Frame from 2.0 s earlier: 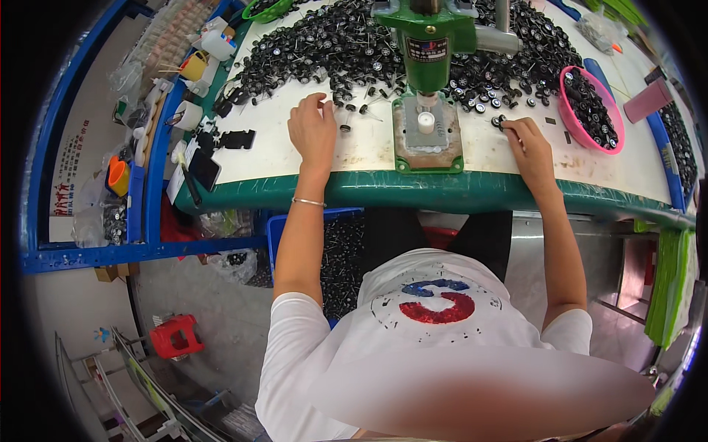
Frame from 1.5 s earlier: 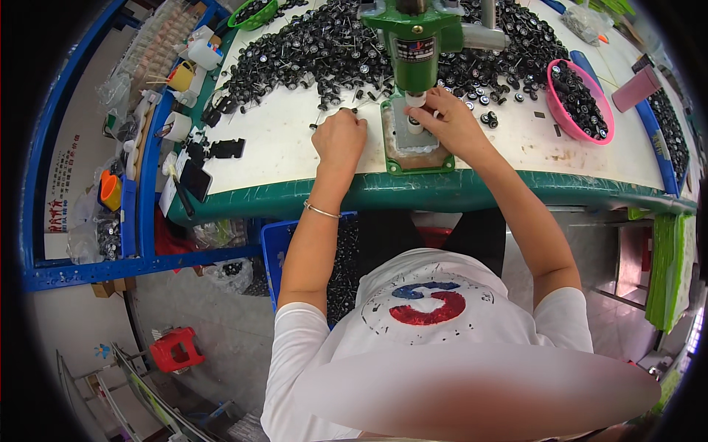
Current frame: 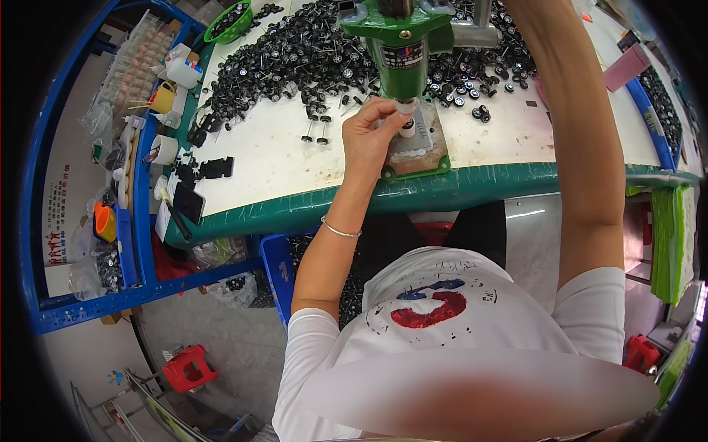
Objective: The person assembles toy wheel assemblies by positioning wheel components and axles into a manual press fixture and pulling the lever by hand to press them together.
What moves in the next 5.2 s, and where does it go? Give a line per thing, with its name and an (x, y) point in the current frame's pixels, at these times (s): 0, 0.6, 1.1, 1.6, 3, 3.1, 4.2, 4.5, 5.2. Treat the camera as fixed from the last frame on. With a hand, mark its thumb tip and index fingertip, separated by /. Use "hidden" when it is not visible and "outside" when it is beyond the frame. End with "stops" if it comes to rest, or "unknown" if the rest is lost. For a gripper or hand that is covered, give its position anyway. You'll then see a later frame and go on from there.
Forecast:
metal press lever: (482, 11) (496, 22) outside (476, 3) (476, 3) (476, 3) (558, 22) (515, 9) (471, 2)
black wheel with axle: (400, 112) (405, 113) (345, 124) hidden hidden hidden hidden hidden hidden
black toy wheel: hidden hidden hidden (481, 115) (408, 123) (408, 123) (405, 126) (410, 123) hidden
left hand: (410, 117)/(409, 108) (409, 115)/(409, 109) (343, 130)/(339, 128) (347, 103)/(343, 105) (401, 114)/(400, 107) (405, 113)/(404, 105) (405, 122)/(403, 114) (406, 117)/(406, 108) (327, 119)/(318, 122)

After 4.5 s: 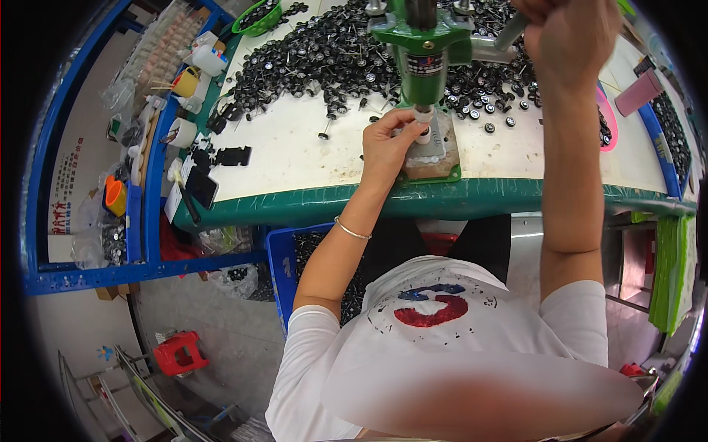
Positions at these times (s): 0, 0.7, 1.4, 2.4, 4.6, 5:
metal press lever: (510, 31) (489, 20) stops
black wheel with axle: hidden (345, 129) (364, 99) (419, 119) hidden hidden
black toy wheel: hidden hidden (432, 118) (422, 131) hidden hidden
handful of wheel assemblies: hidden hidden hidden hidden (372, 144) (355, 154)
left hand: (421, 125)/(422, 117) (345, 121)/(336, 123) (363, 110)/(360, 107) (425, 121)/(424, 112) (381, 148)/(377, 121) (357, 159)/(361, 149)

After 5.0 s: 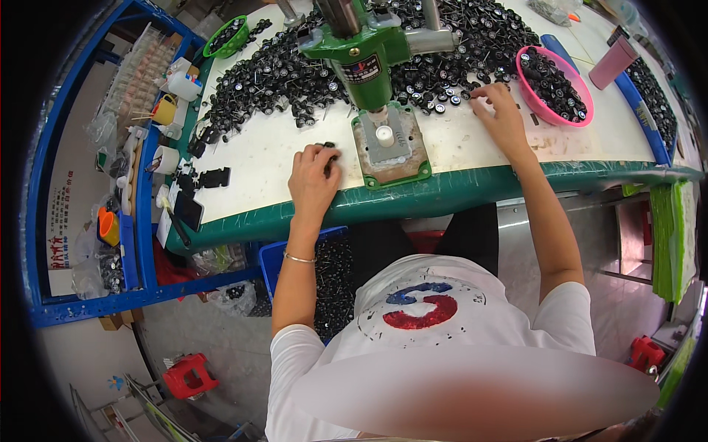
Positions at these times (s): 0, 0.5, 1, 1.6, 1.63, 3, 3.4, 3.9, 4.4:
black wheel with axle: hidden hidden hidden hidden hidden hidden hidden (326, 120) (375, 114)
black toy wheel: hidden hidden hidden hidden hidden (452, 113) (397, 127) (392, 129) (387, 130)
handful of wheel assemblies: (330, 161) (291, 277) hidden hidden hidden hidden hidden hidden hidden
left hand: (333, 166)/(336, 156) (288, 272)/(284, 264) (317, 116)/(305, 105) (344, 124)/(339, 113) (340, 121)/(335, 109) (341, 135)/(342, 129) (343, 133)/(341, 129) (328, 131)/(324, 128) (376, 128)/(373, 117)
right hand: (475, 101)/(479, 95) (476, 113)/(476, 100) (483, 117)/(483, 109) (477, 117)/(478, 112) (476, 116)/(476, 111) (449, 121)/(447, 105) (399, 139)/(395, 122) (382, 128)/(386, 122) (394, 112)/(388, 115)

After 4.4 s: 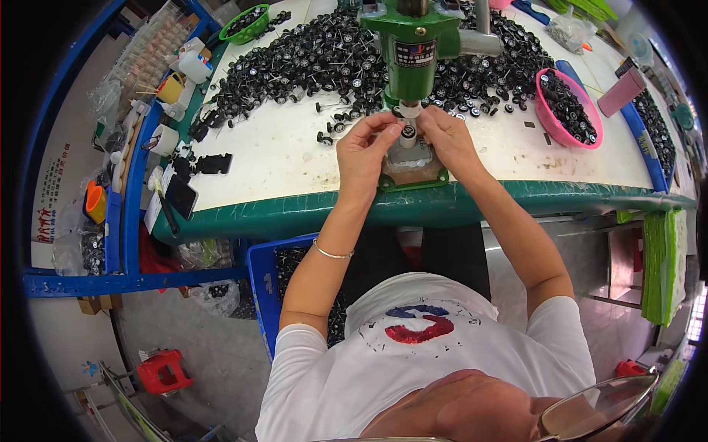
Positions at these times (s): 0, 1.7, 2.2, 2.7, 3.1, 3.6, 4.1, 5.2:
black wheel with axle: hidden hidden hidden hidden hidden (341, 126) (368, 114) (407, 119)
black toy wheel: hidden hidden hidden hidden (458, 117) (408, 131) stops
left hand: (398, 128)/(395, 117) (407, 128)/(404, 120) (405, 122)/(403, 118) (360, 145)/(354, 144) (357, 135)/(359, 128) (330, 124)/(338, 125) (360, 119)/(371, 117) (412, 126)/(411, 119)

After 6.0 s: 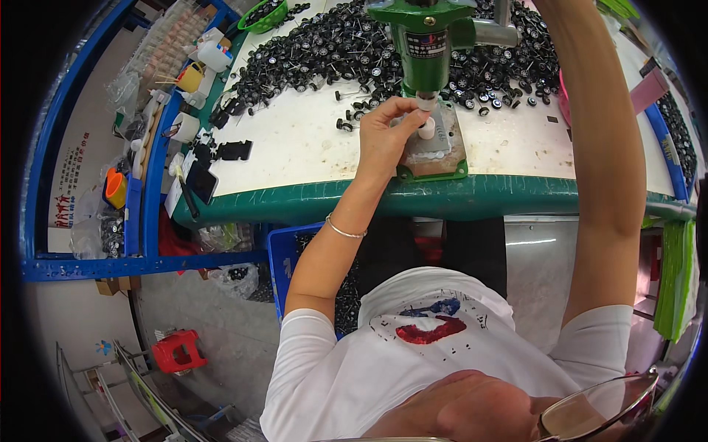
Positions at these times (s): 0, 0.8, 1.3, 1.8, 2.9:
black wheel with axle: hidden hidden (332, 114) (349, 110) (400, 105)
black toy wheel: hidden hidden hidden (510, 103) (430, 122)
left hand: (425, 113)/(425, 107) (349, 132)/(350, 125) (329, 114)/(326, 111) (352, 113)/(352, 101) (403, 115)/(403, 108)

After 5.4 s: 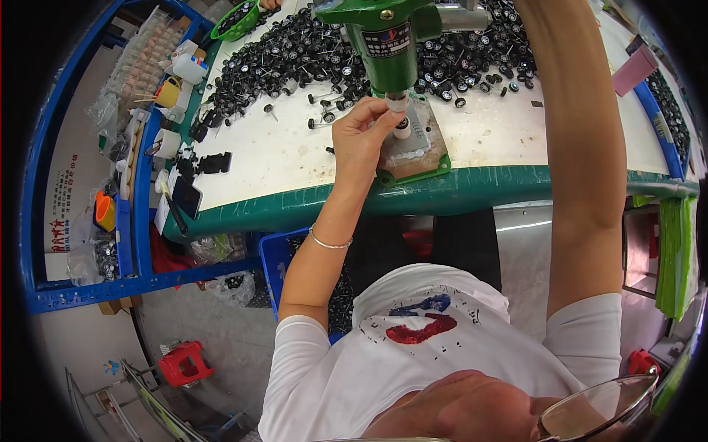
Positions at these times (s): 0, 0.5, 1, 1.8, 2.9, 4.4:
black toy wheel: hidden hidden hidden hidden (451, 87) (403, 123)
handful of wheel assemblies: hidden hidden (335, 148) (343, 127) hidden hidden
left hand: (402, 114)/(402, 107) (405, 118)/(404, 109) (401, 109)/(402, 106) (345, 136)/(335, 138) (315, 127)/(306, 147) (404, 113)/(403, 107)

